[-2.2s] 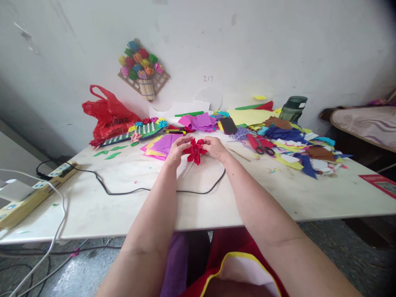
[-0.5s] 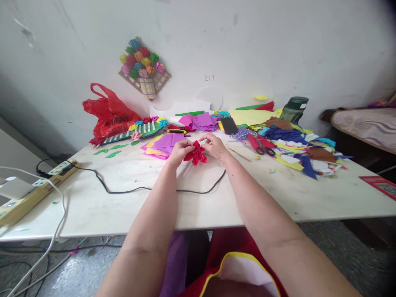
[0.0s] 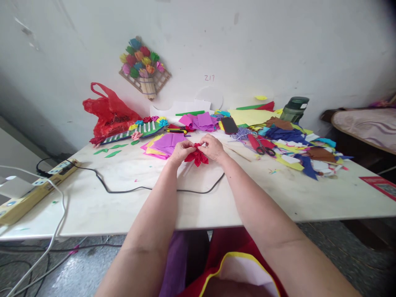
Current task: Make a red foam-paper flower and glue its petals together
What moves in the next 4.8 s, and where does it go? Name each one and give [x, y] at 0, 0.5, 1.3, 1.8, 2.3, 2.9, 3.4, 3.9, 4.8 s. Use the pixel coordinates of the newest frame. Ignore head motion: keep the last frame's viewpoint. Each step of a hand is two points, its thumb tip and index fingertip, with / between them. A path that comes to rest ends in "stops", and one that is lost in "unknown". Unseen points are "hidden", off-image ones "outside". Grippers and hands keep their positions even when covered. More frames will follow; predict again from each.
thin wooden stick: [239, 153] [239, 153] hidden hidden hidden hidden [219, 141] [210, 148] [205, 149]
right hand: [198, 147]/[199, 148] [197, 147]/[198, 149] [220, 143]/[216, 140] [227, 150]/[229, 146] [225, 151]/[229, 147] [226, 143]/[227, 143] [212, 137]/[212, 142] [203, 143]/[200, 146] [200, 146]/[195, 147]

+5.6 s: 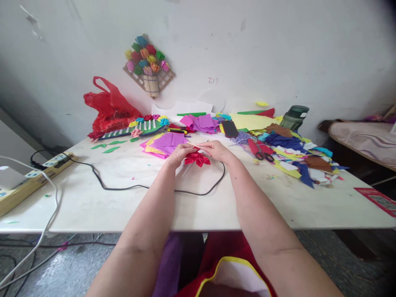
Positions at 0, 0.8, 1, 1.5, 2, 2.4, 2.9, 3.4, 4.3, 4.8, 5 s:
thin wooden stick: [202, 148] [202, 148] [202, 148] [203, 147] [206, 147] [207, 147] [211, 146] stops

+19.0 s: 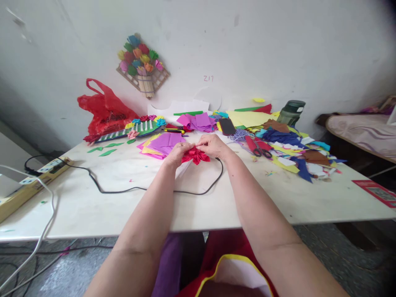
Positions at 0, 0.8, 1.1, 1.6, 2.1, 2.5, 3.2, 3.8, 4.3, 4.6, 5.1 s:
red foam-paper flower: [195, 155] [196, 157] [197, 156] [196, 154] [194, 153] [194, 153] [193, 153] [192, 151] stops
thin wooden stick: [208, 144] [207, 144] [207, 144] [208, 144] [209, 144] [209, 144] [208, 144] [207, 144] [203, 144] [200, 143] [197, 142]
left hand: [196, 145]/[190, 151] [196, 147]/[193, 150] [195, 148]/[193, 150] [194, 146]/[192, 148] [193, 144]/[192, 145] [192, 147]/[191, 146] [191, 148]/[191, 147] [188, 141]/[189, 144] [190, 145]/[189, 136] [191, 145]/[187, 133] [189, 144]/[187, 137]

